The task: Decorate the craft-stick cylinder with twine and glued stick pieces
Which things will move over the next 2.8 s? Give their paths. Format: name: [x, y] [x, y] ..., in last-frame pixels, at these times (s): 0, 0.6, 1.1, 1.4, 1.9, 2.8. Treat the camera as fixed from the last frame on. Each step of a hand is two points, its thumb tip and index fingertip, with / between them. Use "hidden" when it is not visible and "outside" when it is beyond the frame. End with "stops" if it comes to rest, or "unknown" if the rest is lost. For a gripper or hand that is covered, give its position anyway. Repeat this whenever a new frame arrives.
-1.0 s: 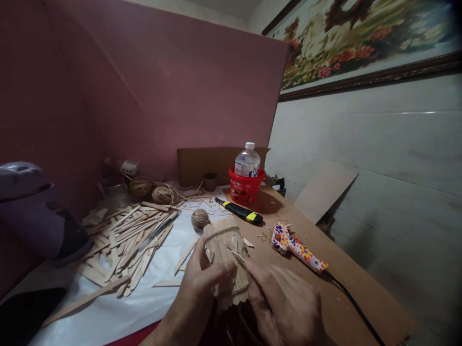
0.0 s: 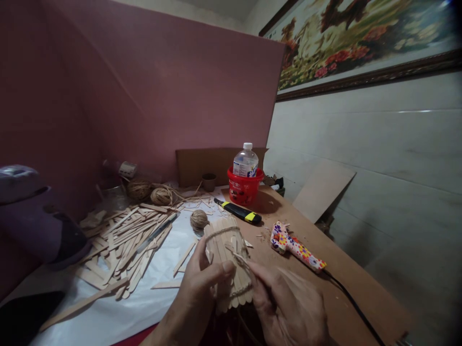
craft-stick cylinder with twine: [228, 261] [227, 263] [229, 262] [228, 264] [230, 267] [234, 274]
pointed craft stick: [243, 261] [241, 260] [250, 267] [255, 263] [252, 277] [266, 274]
left hand: [239, 258]/[229, 227] [237, 259]/[227, 228] [227, 249]/[226, 223] [223, 253]/[228, 230] [228, 256]/[233, 234] [233, 261]/[230, 231]
right hand: [257, 277]/[246, 266] [256, 278]/[241, 263] [263, 283]/[252, 275] [273, 283]/[263, 273] [260, 281]/[249, 276] [278, 282]/[258, 260]

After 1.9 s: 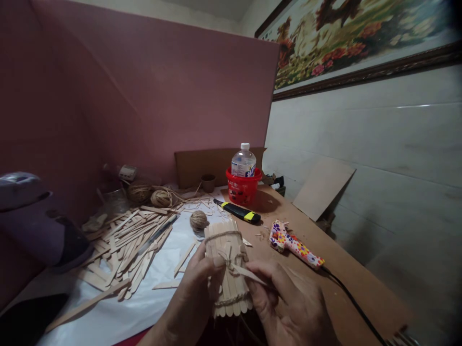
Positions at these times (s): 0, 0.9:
pointed craft stick: [249, 275] [262, 272]
right hand: [256, 279]/[246, 274] [274, 279]/[254, 258]

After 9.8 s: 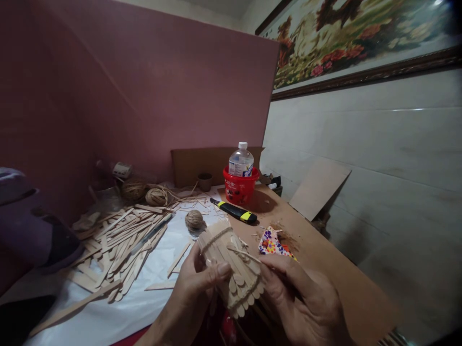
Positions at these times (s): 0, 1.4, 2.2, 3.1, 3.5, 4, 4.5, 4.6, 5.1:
pointed craft stick: [248, 256] [246, 264] [248, 265] [245, 264] stops
right hand: [265, 271]/[257, 267] [264, 284]/[248, 266] [264, 282]/[254, 271] [260, 286]/[247, 274] [261, 290]/[250, 278] [261, 287]/[248, 272] [259, 288]/[250, 273] [258, 287]/[249, 273] [257, 287]/[245, 277]

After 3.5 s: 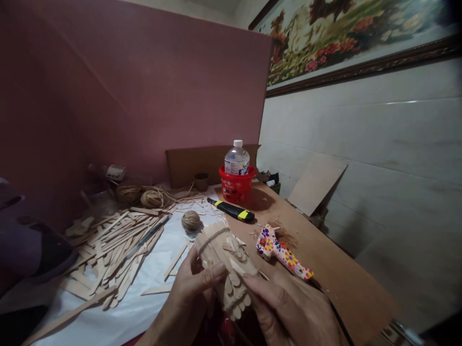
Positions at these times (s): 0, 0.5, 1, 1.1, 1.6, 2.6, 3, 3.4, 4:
right hand: [256, 292]/[245, 280] [256, 289]/[243, 274] [254, 290]/[245, 275] [253, 289]/[244, 275] [253, 289]/[240, 279] [251, 295]/[239, 284] [251, 301]/[241, 288] [250, 306]/[240, 287] [259, 293]/[247, 282]

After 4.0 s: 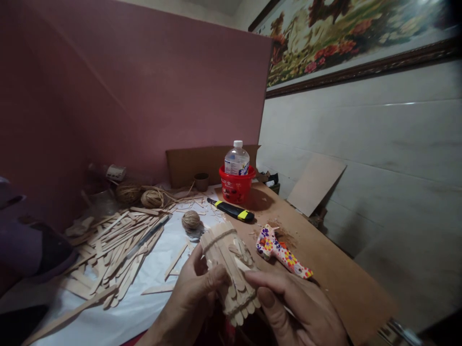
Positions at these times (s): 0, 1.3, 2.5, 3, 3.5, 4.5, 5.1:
craft-stick cylinder with twine: [230, 272] [234, 272] [224, 271] [217, 279] [236, 288] [224, 283] [228, 283]
pointed craft stick: [244, 268] hidden [266, 244] [243, 224] [253, 227] [238, 224] [240, 224]
left hand: [230, 263]/[226, 233] [229, 265]/[227, 234] [218, 264]/[221, 230] [207, 268]/[219, 248] [229, 279]/[230, 236] [226, 273]/[226, 237] [230, 273]/[229, 234]

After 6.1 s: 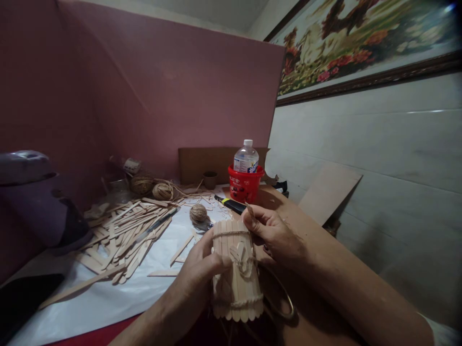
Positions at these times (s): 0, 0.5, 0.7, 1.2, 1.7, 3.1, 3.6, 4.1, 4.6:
craft-stick cylinder with twine: [236, 270] [237, 271] [238, 271] [241, 265] [241, 267] [242, 243] [245, 231] [233, 229] [214, 216]
pointed craft stick: [250, 212] [252, 213] [253, 211] [256, 208] [255, 209] [267, 199] [277, 194] [287, 193] [260, 205]
left hand: [234, 260]/[240, 226] [239, 256]/[242, 227] [233, 262]/[239, 226] [228, 257]/[237, 262] [227, 254]/[236, 262] unknown
right hand: [243, 212]/[250, 229] [244, 213]/[251, 230] [245, 213]/[252, 229] [246, 210]/[252, 226] [246, 211]/[250, 227] [255, 199]/[260, 216] [263, 193]/[264, 208] [274, 189]/[259, 198] [257, 199]/[259, 215]

